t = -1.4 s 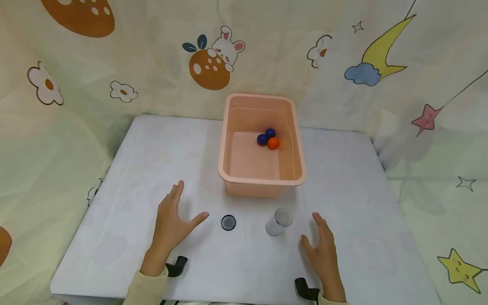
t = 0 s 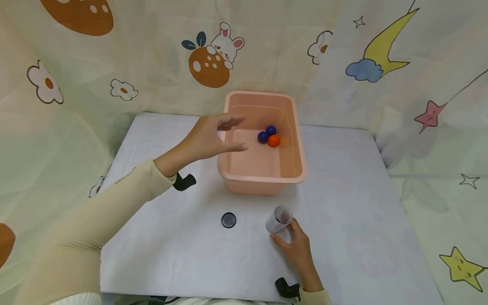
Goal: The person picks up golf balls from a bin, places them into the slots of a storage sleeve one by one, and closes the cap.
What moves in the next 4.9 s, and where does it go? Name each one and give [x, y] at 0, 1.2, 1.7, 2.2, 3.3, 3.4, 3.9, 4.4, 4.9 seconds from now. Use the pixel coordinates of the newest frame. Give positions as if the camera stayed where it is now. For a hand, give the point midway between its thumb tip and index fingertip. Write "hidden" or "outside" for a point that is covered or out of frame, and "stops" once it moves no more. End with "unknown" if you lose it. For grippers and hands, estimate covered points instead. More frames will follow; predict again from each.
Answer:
clear plastic storage tube: [279, 219] [281, 221] [298, 220] [319, 216] [313, 212] [312, 212] [309, 210] [308, 208] [306, 207]
blue golf ball: [263, 137] [263, 137] [263, 137] [263, 137] [262, 141] [263, 142] [270, 145] [278, 143] [278, 148]
left hand: [247, 132] [284, 111] [271, 123] [267, 130] [270, 135] [272, 137] [269, 145] [277, 143] [280, 151]
right hand: [279, 227] [280, 225] [295, 224] [314, 222] [312, 220] [311, 220] [310, 218] stops

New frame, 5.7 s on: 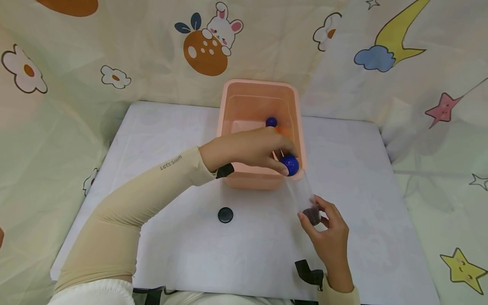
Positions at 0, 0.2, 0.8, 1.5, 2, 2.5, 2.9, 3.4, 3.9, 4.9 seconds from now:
clear plastic storage tube: [303, 198] [302, 197] [304, 196] [318, 204] [320, 207] [320, 208] [317, 207] stops
blue golf ball: [289, 165] [293, 171] [307, 211] [320, 219] [323, 222] [323, 223] [320, 223] stops
left hand: [294, 171] [297, 175] [299, 154] [294, 119] [291, 118] [278, 129] [277, 132] [273, 138] [275, 136] [281, 124]
right hand: [309, 207] [307, 206] [309, 207] [322, 214] [324, 217] [324, 217] [321, 217] stops

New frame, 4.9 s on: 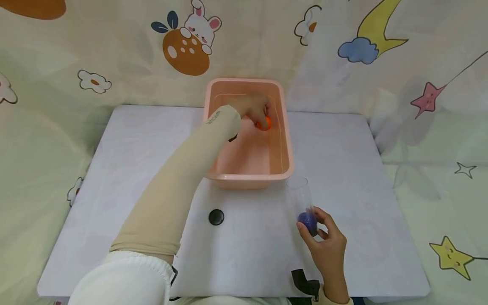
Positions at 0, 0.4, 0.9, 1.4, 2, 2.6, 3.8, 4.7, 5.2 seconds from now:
clear plastic storage tube: [303, 207] [300, 206] [297, 205] [296, 204] [295, 202] [293, 198] [293, 202] [304, 203] [308, 202]
blue golf ball: [307, 221] [305, 221] [301, 221] [300, 220] [300, 218] [298, 214] [299, 217] [310, 218] [313, 217]
orange golf ball: [264, 123] [261, 124] [261, 130] [262, 138] [270, 152] [281, 171] [292, 203] [305, 203] [309, 201]
left hand: [266, 122] [262, 124] [265, 129] [267, 139] [276, 154] [287, 174] [288, 129] [272, 100] [261, 113]
right hand: [307, 216] [305, 216] [302, 215] [301, 214] [301, 212] [298, 209] [299, 211] [311, 214] [313, 213]

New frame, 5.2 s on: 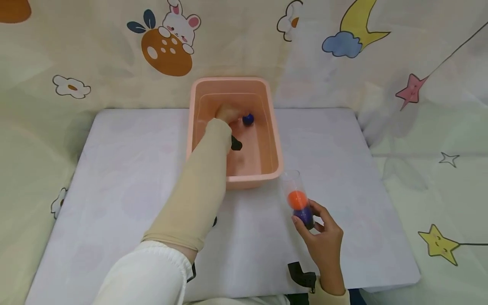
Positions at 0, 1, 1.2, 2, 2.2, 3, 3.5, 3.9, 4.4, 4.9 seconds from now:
clear plastic storage tube: [297, 200] [298, 199] [298, 198] [296, 202] [297, 203] [293, 202] [291, 199] [290, 199] [290, 196] [288, 194]
blue golf ball: [303, 215] [304, 213] [304, 213] [302, 217] [303, 218] [299, 217] [298, 215] [297, 213] [296, 211] [294, 209]
orange golf ball: [297, 200] [298, 199] [298, 198] [296, 202] [297, 203] [293, 202] [291, 199] [290, 198] [290, 196] [288, 194]
blue golf ball: [248, 119] [249, 121] [248, 123] [251, 126] [254, 124] [253, 121] [255, 124] [258, 130] [267, 147] [275, 164]
left hand: [248, 112] [252, 119] [253, 121] [257, 127] [258, 126] [255, 121] [257, 126] [262, 133] [271, 150] [279, 166]
right hand: [303, 211] [303, 208] [304, 208] [302, 214] [302, 213] [299, 213] [298, 211] [297, 210] [296, 208] [295, 205]

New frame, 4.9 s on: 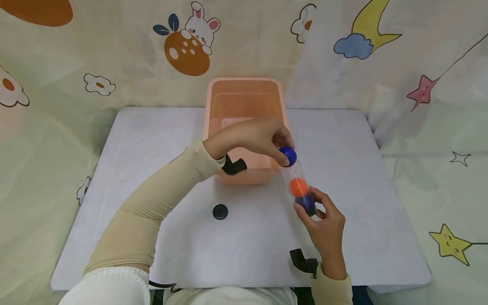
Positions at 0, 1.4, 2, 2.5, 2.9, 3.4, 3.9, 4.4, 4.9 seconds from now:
clear plastic storage tube: [298, 187] [284, 195] [267, 202] [255, 201] [250, 201] stops
blue golf ball: [304, 202] [284, 209] [258, 207] hidden hidden hidden hidden hidden hidden
orange golf ball: [298, 187] [284, 198] [266, 203] [255, 202] [249, 203] [247, 202] [247, 202] hidden hidden
blue golf ball: [287, 157] [285, 184] [274, 195] [261, 193] [254, 194] stops
round black cap: [220, 212] [220, 212] [220, 212] [220, 212] [220, 212] [218, 210] [220, 205] [230, 192] [242, 192]
left hand: [292, 159] [260, 146] [188, 173] [209, 190] [217, 207] [216, 214] [219, 207] [230, 194] [246, 193]
right hand: [305, 198] [286, 206] [266, 205] [256, 203] [250, 202] [246, 202] [247, 203] [249, 199] [249, 197]

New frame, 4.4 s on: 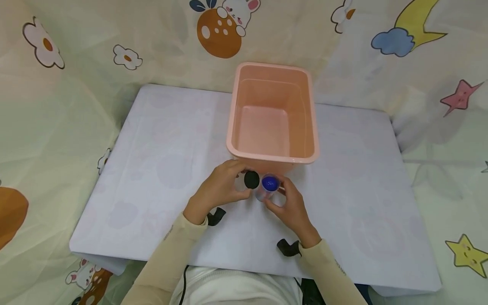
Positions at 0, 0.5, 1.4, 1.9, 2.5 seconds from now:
round black cap: [252, 180] [264, 181] [270, 182] stops
left hand: [253, 181] [270, 181] [276, 184] [271, 188] [270, 188]
right hand: [270, 189] [271, 187] [271, 187] [279, 185] [280, 190]

